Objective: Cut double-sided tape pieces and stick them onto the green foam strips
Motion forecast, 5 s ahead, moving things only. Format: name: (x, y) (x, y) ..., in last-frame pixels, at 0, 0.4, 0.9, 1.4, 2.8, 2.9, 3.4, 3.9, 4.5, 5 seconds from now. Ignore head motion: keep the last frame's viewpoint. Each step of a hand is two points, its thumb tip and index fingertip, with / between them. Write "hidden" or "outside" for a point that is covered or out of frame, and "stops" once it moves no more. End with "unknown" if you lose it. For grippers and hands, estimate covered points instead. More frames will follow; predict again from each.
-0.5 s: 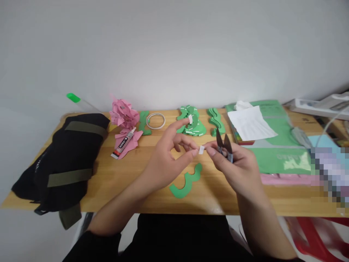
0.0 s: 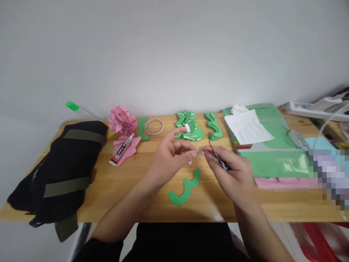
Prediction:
thread snips with blue handles: (219, 159) (213, 154) (220, 115) (194, 136) (207, 171) (207, 169) (210, 168) (212, 168) (208, 167) (203, 162)
small white tape piece: (200, 151) (201, 144) (184, 105) (172, 102) (199, 140) (199, 141) (202, 143) (203, 146) (200, 149) (194, 148)
small white tape piece: (188, 128) (188, 120) (159, 73) (147, 74) (179, 116) (180, 117) (183, 120) (186, 122) (188, 125) (186, 132)
left hand: (200, 151)/(188, 130) (201, 148)/(191, 121) (182, 103)/(161, 81) (167, 101)/(155, 80) (198, 143)/(180, 120) (198, 144)/(181, 121) (202, 144)/(183, 123) (202, 146)/(186, 124) (202, 149)/(189, 127) (196, 150)/(188, 132)
right hand: (208, 160)/(198, 150) (210, 155)/(200, 146) (226, 100)/(201, 109) (197, 120)/(185, 141) (210, 161)/(198, 177) (213, 160)/(200, 177) (215, 158)/(203, 176) (215, 160)/(207, 179) (210, 161)/(206, 181) (204, 157)/(200, 174)

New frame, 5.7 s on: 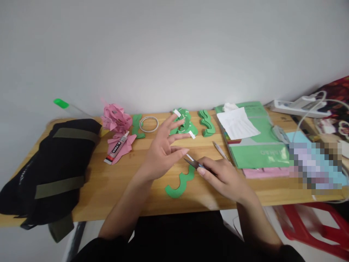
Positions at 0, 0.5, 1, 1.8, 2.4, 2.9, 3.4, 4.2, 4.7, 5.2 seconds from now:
thread snips with blue handles: (197, 164) (197, 176) (195, 182) (211, 161) (213, 167) (203, 160) (203, 160) (200, 159) (212, 161) (215, 162)
wavy green foam strip: (183, 182) (183, 182) (183, 182) (184, 180) (189, 177) (186, 175) (188, 177) (188, 181) (186, 175) (186, 175)
small white tape piece: (189, 157) (190, 172) (192, 169) (194, 166) (200, 164) (190, 159) stops
small white tape piece: (177, 113) (198, 131) (197, 142) (182, 139) (174, 162) hidden hidden hidden (177, 133) (182, 144)
small white tape piece: (192, 135) (198, 161) (195, 172) (185, 146) (184, 161) hidden hidden hidden (194, 149) (196, 172)
left hand: (191, 152)/(180, 114) (189, 170)/(201, 133) (188, 179)/(197, 143) (184, 168)/(182, 141) (190, 188)/(174, 164) (181, 163)/(183, 141) (182, 157)/(187, 138) (182, 169)/(193, 144) (183, 164)/(180, 133) (181, 177)/(183, 144)
right hand: (195, 169)/(201, 176) (199, 175)/(202, 190) (199, 182)/(205, 199) (197, 165)/(199, 170) (201, 164)/(205, 169) (192, 159)/(195, 165) (192, 160)/(192, 164) (192, 160)/(194, 169) (201, 158)/(205, 168) (204, 157)/(202, 163)

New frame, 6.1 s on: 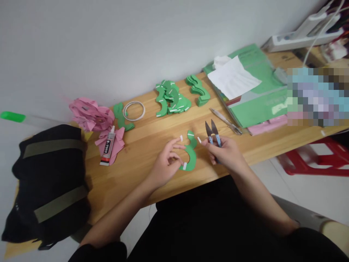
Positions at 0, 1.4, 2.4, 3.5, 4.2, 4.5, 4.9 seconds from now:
thread snips with blue handles: (214, 136) (192, 141) (212, 136) (234, 139) (233, 140) (220, 141) (210, 151)
small white tape piece: (182, 138) hidden (183, 139) (206, 144) (210, 144) (206, 139) (193, 131)
small white tape piece: (185, 166) hidden (187, 172) hidden hidden hidden (186, 153)
left hand: (183, 162)/(182, 140) (185, 170)/(193, 157) (181, 155)/(184, 143) (200, 148)/(200, 149) (206, 148)/(208, 150) (202, 142)/(202, 145) (195, 132)/(189, 135)
right hand: (200, 141)/(205, 147) (194, 151)/(199, 150) (202, 143)/(214, 148) (209, 148)/(208, 151) (213, 146)/(209, 147) (218, 140)/(204, 141) (213, 145)/(201, 162)

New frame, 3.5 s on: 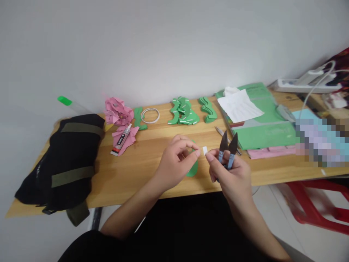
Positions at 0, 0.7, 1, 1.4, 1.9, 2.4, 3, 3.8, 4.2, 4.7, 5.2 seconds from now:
thread snips with blue handles: (228, 151) (227, 151) (217, 151) (207, 157) (203, 150) (202, 150) (201, 147) (200, 161) (215, 152) (226, 150) (219, 158)
wavy green foam strip: (193, 166) (193, 166) (193, 166) (193, 166) (193, 166) (193, 166) (193, 166) (193, 166) (193, 166) (195, 156) (193, 153)
small white tape piece: (205, 151) (208, 151) (205, 145) (196, 137) (197, 139) (196, 140) (192, 142) (198, 133) (183, 129) (193, 148) (193, 151)
left hand: (199, 151)/(199, 153) (204, 153)/(205, 155) (201, 147)/(201, 149) (198, 137)/(192, 140) (198, 141)/(193, 143) (197, 141)/(192, 143) (192, 140)/(189, 144) (193, 156)/(200, 133) (189, 148)/(183, 131) (198, 177)/(195, 147) (190, 168)/(196, 151)
right hand: (207, 153)/(205, 158) (210, 153)/(207, 155) (214, 148)/(204, 149) (210, 151)/(198, 165) (206, 145)/(199, 161) (204, 145)/(200, 163) (204, 148)/(200, 162) (203, 159)/(211, 175) (204, 153)/(203, 156) (215, 150)/(216, 153) (210, 157)/(211, 154)

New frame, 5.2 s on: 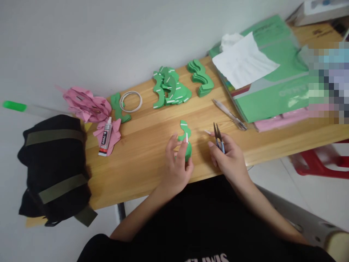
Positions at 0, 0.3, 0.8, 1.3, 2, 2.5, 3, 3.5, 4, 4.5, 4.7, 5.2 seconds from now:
thread snips with blue handles: (219, 139) (212, 138) (202, 131) (193, 128) (192, 127) (192, 126) (207, 123) (205, 142) (206, 143) (214, 142) (207, 143) (203, 126)
wavy green foam strip: (186, 141) (184, 142) (181, 140) (177, 142) (179, 142) (178, 143) (166, 145) (172, 148) (172, 148) (178, 145) (177, 142) (179, 129)
small white tape piece: (187, 138) (174, 135) (159, 140) (161, 139) (163, 139) (163, 138) (147, 137) (154, 137) (182, 153) (198, 139) (195, 136) (188, 132)
small white tape piece: hidden hidden (167, 144) (166, 144) hidden hidden (163, 143) (181, 151) (175, 164) hidden hidden hidden
left hand: (186, 156)/(188, 139) (180, 154)/(176, 137) (174, 156)/(157, 142) (172, 156)/(155, 140) (172, 156)/(155, 140) (171, 156)/(156, 139) (170, 159)/(143, 140) (178, 166)/(157, 141) (179, 171)/(183, 158) (177, 164)/(171, 160) (175, 154)/(173, 159) (176, 143)/(175, 153)
right hand: (208, 141)/(209, 136) (200, 141)/(203, 137) (190, 133)/(194, 132) (183, 130)/(188, 133) (184, 131)/(188, 134) (184, 130)/(191, 131) (190, 125)/(199, 128) (185, 144)/(191, 149) (184, 148)/(192, 153) (199, 141)/(204, 141) (194, 142)/(197, 138) (189, 127)/(195, 134)

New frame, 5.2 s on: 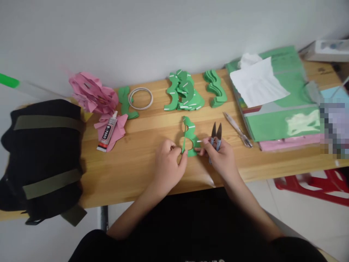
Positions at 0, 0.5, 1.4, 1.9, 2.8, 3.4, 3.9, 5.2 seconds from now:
thread snips with blue handles: (215, 139) (215, 141) (214, 139) (213, 139) (234, 142) (238, 140) (215, 130) (208, 126)
small white tape piece: hidden hidden hidden hidden (196, 142) (198, 138) (188, 109) (189, 101)
left hand: (185, 151)/(181, 160) (187, 151)/(184, 161) (200, 160)/(193, 146) (200, 162)/(193, 146) (185, 149)/(185, 128) (192, 141)/(195, 143) (185, 115)/(189, 118) (187, 106)/(190, 110)
right hand: (202, 138)/(204, 144) (198, 141)/(201, 147) (201, 144)/(200, 151) (201, 141)/(203, 155) (217, 141)/(212, 145) (206, 143)/(202, 146) (220, 123)/(194, 124) (211, 125)/(199, 139)

